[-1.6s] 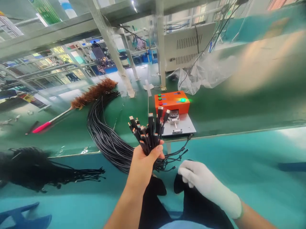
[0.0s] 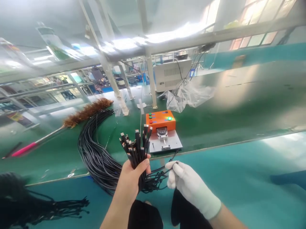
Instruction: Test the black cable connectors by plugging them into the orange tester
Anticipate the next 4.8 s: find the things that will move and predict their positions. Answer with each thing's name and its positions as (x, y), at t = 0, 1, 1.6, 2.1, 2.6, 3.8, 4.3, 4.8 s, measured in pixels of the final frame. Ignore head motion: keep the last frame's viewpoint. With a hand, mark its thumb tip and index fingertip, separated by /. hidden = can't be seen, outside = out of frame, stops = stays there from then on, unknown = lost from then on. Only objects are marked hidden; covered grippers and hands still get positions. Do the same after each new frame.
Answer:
bundle of black cables: (106, 170) (108, 165) (106, 168) (103, 170) (104, 165) (101, 169) (105, 163) (104, 168)
left hand: (148, 158)/(150, 157) (151, 161)/(151, 161) (148, 162)/(150, 163) (149, 164)/(149, 163) (146, 166)/(148, 161) (145, 164)/(145, 164) stops
right hand: (174, 166)/(167, 169) (165, 155)/(163, 160) (166, 157)/(164, 163) (166, 153)/(162, 159) (164, 151)/(164, 160) (165, 155)/(167, 163) (164, 152)/(164, 158) (165, 156)/(166, 162)

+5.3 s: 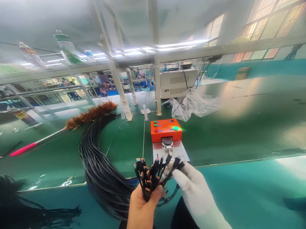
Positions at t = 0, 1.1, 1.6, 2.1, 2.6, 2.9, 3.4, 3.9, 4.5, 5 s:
bundle of black cables: (106, 186) (106, 173) (107, 183) (106, 181) (108, 175) (107, 178) (107, 183) (108, 177) (107, 181) (107, 182)
left hand: (164, 184)/(160, 181) (151, 180)/(149, 178) (157, 182)/(155, 180) (151, 183)/(147, 180) (156, 183)/(151, 180) (156, 182)/(151, 179) (159, 183)/(157, 182) (154, 183)/(154, 182) (155, 181)/(156, 187) (158, 182)/(158, 180)
right hand: (172, 169)/(167, 166) (168, 166)/(172, 173) (182, 169)/(184, 168) (172, 168)/(171, 176) (171, 162)/(169, 169) (171, 167)/(171, 175) (175, 164)/(170, 173) (170, 165)/(169, 173) (172, 168)/(174, 178) (173, 165)/(171, 176)

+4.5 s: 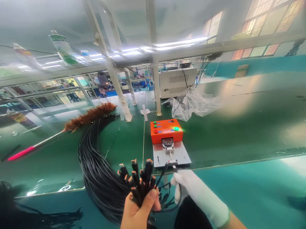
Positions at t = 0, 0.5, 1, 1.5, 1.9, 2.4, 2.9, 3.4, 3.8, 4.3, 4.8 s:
bundle of black cables: (105, 188) (104, 188) (107, 182) (107, 185) (103, 191) (106, 184) (107, 181) (108, 178) (104, 188) (104, 191) (107, 185)
left hand: (155, 187)/(156, 192) (159, 187)/(159, 185) (156, 187)/(156, 185) (160, 187)/(158, 181) (161, 186)/(158, 187) (154, 184)/(156, 184) (159, 185)/(161, 184) (159, 182)/(160, 180) (158, 183)/(158, 186) (165, 186)/(163, 186) (164, 185)/(163, 186)
right hand: (173, 171)/(176, 181) (175, 169)/(172, 180) (170, 168)/(173, 178) (170, 169)/(169, 174) (181, 174)/(179, 177) (173, 169)/(172, 179) (174, 168)/(173, 177) (173, 166)/(172, 174) (173, 181)/(173, 192) (176, 169)/(176, 180) (172, 166)/(172, 176)

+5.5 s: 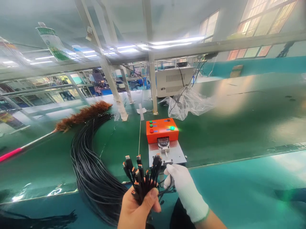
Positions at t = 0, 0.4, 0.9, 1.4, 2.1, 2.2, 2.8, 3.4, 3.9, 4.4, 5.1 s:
bundle of black cables: (99, 188) (96, 194) (97, 189) (99, 183) (96, 194) (97, 194) (98, 186) (97, 192) (94, 191) (99, 182) (97, 193)
left hand: (157, 187)/(157, 185) (159, 189)/(159, 194) (144, 184)/(146, 184) (148, 184)/(146, 181) (158, 188)/(157, 190) (155, 186)/(155, 188) (147, 185)/(150, 183) (154, 185)/(155, 189) (138, 182)/(142, 181) (146, 184)/(147, 180) (158, 188)/(157, 192)
right hand: (167, 165)/(165, 174) (174, 173)/(170, 169) (170, 171)/(171, 179) (168, 168)/(168, 174) (169, 176)/(163, 172) (166, 175)/(161, 181) (168, 168)/(168, 174) (175, 172)/(176, 172) (171, 169)/(169, 181) (168, 165)/(167, 175) (177, 168)/(175, 161)

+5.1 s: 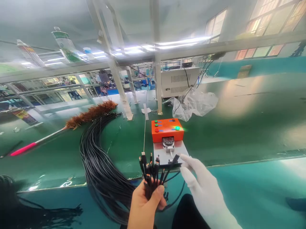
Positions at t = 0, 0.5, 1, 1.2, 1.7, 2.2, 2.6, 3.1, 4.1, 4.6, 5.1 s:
bundle of black cables: (107, 184) (109, 180) (109, 177) (108, 178) (107, 187) (110, 180) (110, 176) (107, 184) (110, 176) (108, 181) (106, 185)
left hand: (164, 184)/(163, 188) (156, 180)/(158, 193) (154, 181)/(153, 180) (154, 180)/(154, 180) (166, 186)/(163, 186) (159, 180)/(160, 181) (159, 182)/(160, 180) (163, 184)/(164, 185) (152, 180)/(157, 179) unknown
right hand: (183, 166)/(180, 159) (172, 168)/(174, 179) (172, 164)/(172, 173) (171, 166)/(172, 175) (168, 179)/(163, 178) (172, 166)/(172, 175) (171, 163)/(170, 170) (175, 178)/(171, 165) (174, 166)/(169, 175) (172, 162)/(168, 172) (171, 171)/(165, 171)

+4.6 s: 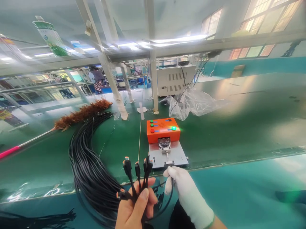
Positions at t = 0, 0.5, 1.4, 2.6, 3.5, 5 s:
bundle of black cables: (95, 192) (93, 197) (98, 185) (97, 190) stops
right hand: (168, 165)/(164, 176) (167, 177)/(160, 177) (168, 168)/(167, 176) (169, 172)/(170, 182) (172, 179)/(173, 187) (169, 171)/(171, 180)

